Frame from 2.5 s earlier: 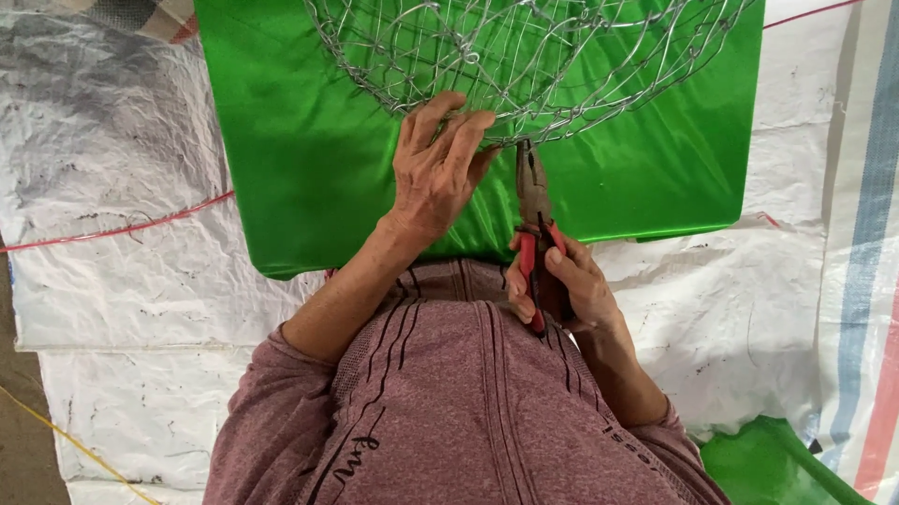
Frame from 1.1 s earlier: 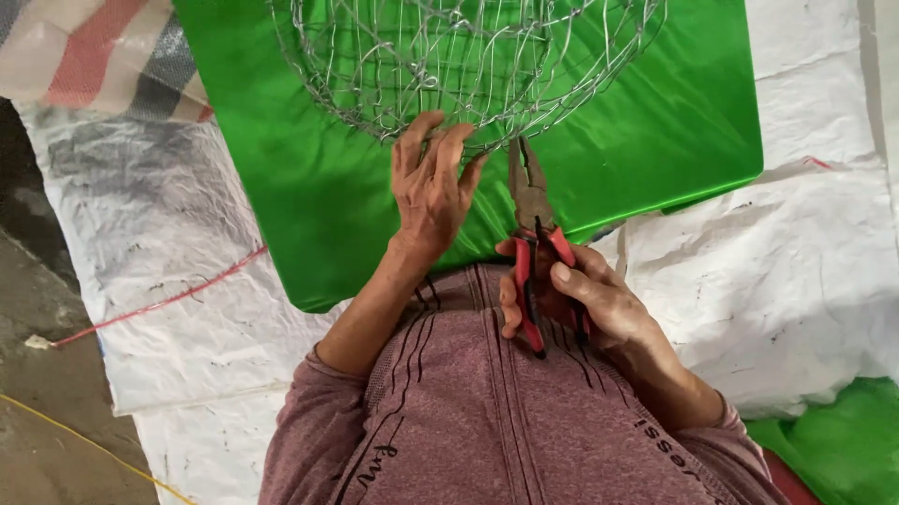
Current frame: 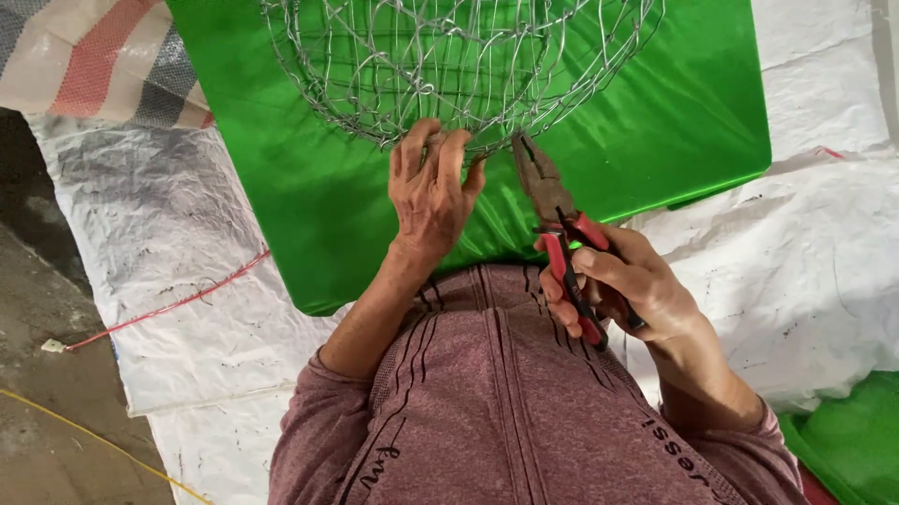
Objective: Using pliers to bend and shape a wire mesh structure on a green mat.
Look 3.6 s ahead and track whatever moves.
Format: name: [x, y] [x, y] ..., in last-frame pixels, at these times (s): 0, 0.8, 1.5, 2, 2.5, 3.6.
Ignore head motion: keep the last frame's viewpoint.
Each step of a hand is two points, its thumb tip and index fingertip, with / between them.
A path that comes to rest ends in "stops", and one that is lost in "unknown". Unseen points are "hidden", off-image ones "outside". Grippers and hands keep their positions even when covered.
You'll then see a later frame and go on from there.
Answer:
red-and-black handled pliers: [560, 226] [570, 223] [544, 230] [529, 220] [523, 208] [464, 200]
left hand: [477, 146]/[465, 130] [482, 143]/[465, 128] [480, 154]/[465, 111] [486, 236]/[490, 222] [511, 268]/[509, 238] [458, 285]/[422, 201]
right hand: [582, 252]/[552, 261] [594, 255]/[558, 241] [543, 269]/[530, 245] [526, 254]/[519, 244] [522, 246]/[517, 231] [456, 233]/[441, 234]

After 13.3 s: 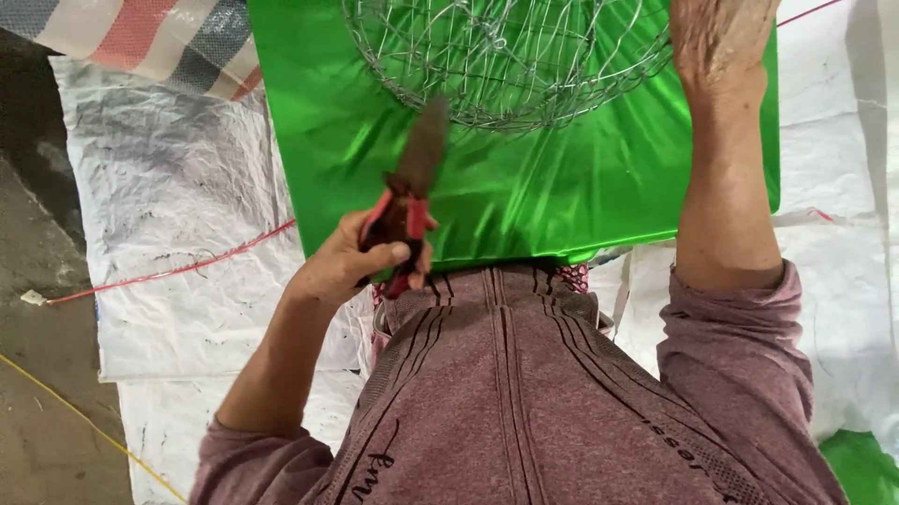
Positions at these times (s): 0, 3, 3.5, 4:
red-and-black handled pliers: [407, 194] [746, 23] outside outside
wire mesh basket: [508, 39] outside outside hidden
right hand: outside [699, 47]/[689, 30] outside [714, 0]/outside

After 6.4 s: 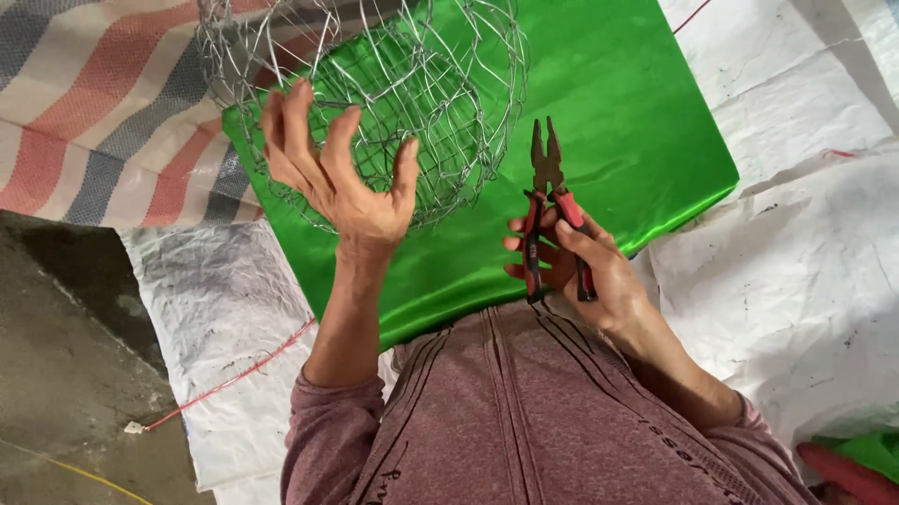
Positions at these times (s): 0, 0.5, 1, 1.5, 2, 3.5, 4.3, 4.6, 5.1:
red-and-black handled pliers: [549, 201] [532, 187] [535, 198] [539, 180] [534, 181] [549, 156] [548, 143] stops
left hand: [413, 134]/[358, 106] [408, 140]/[342, 117] [399, 151]/[352, 111] [396, 151]/[350, 111] [394, 155]/[353, 110] [390, 153]/[348, 105] [392, 156]/[351, 109] stops
right hand: [559, 230]/[545, 222] [548, 211]/[521, 195] [544, 225]/[521, 197] [548, 211]/[520, 186] [530, 208]/[519, 192] [546, 187]/[540, 169] [555, 164]/[536, 151] [548, 168]/[536, 150] [558, 174]/[541, 142]

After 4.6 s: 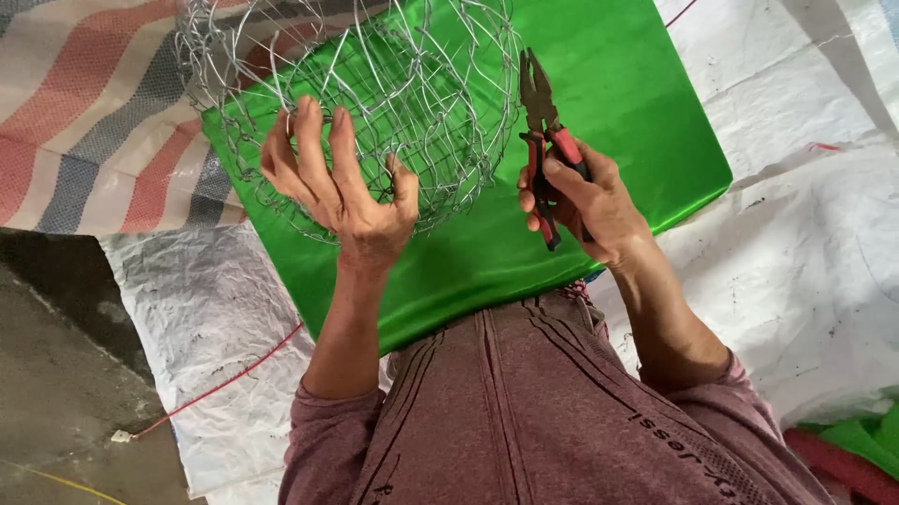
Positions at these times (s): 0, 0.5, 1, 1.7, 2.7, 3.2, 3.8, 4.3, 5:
red-and-black handled pliers: [546, 137] [550, 137] [553, 135] [560, 133] [571, 130] [547, 103] [586, 19] [633, 30] [524, 232]
wire mesh basket: [350, 87] [350, 87] [350, 86] [365, 90] hidden hidden [378, 113] [345, 124] [344, 135]
left hand: [386, 155]/[344, 108] [389, 153]/[346, 108] [388, 154]/[348, 109] [394, 138]/[352, 91] unknown
right hand: [546, 165]/[534, 146] [556, 171]/[539, 138] [554, 167]/[545, 151] [564, 168]/[550, 139] [573, 161]/[559, 132] [550, 126]/[551, 120] [574, 62]/[568, 15] [615, 84]/[618, 35] [546, 265]/[530, 259]

